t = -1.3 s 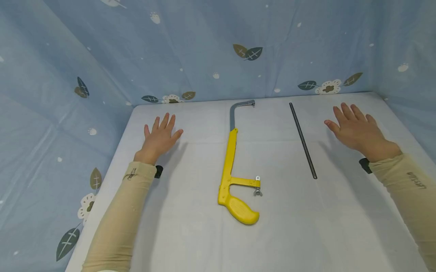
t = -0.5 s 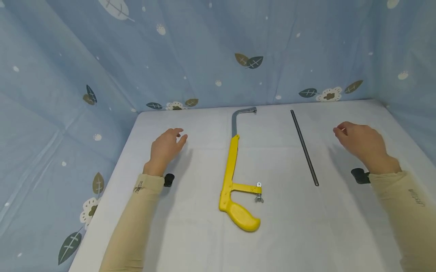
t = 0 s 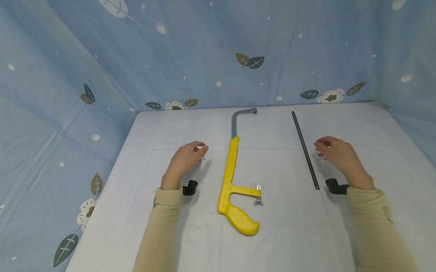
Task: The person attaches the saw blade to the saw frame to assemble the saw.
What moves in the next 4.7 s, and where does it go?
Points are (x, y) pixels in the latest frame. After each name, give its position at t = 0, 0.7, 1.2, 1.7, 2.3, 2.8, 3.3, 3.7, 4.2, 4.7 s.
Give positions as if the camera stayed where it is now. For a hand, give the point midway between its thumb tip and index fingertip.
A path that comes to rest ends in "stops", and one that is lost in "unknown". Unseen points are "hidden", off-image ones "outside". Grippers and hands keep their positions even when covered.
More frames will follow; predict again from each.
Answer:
thin metal saw blade: (305, 150) (305, 150) (303, 149) (302, 149) (303, 148) (299, 140) (282, 140) (272, 142) (266, 148) (265, 149)
left hand: (205, 147) (223, 167) (226, 175) stops
right hand: (318, 143) (310, 151) (309, 160) (308, 160) (308, 158) (303, 150) (284, 150) (274, 151) (267, 155) (266, 156)

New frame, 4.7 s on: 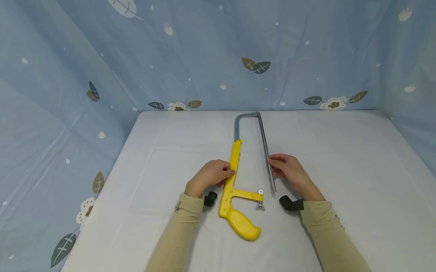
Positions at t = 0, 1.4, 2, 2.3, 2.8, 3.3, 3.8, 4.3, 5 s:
right hand: (268, 161) (262, 161) (262, 162) (262, 162) (263, 172) (263, 203) (262, 210) stops

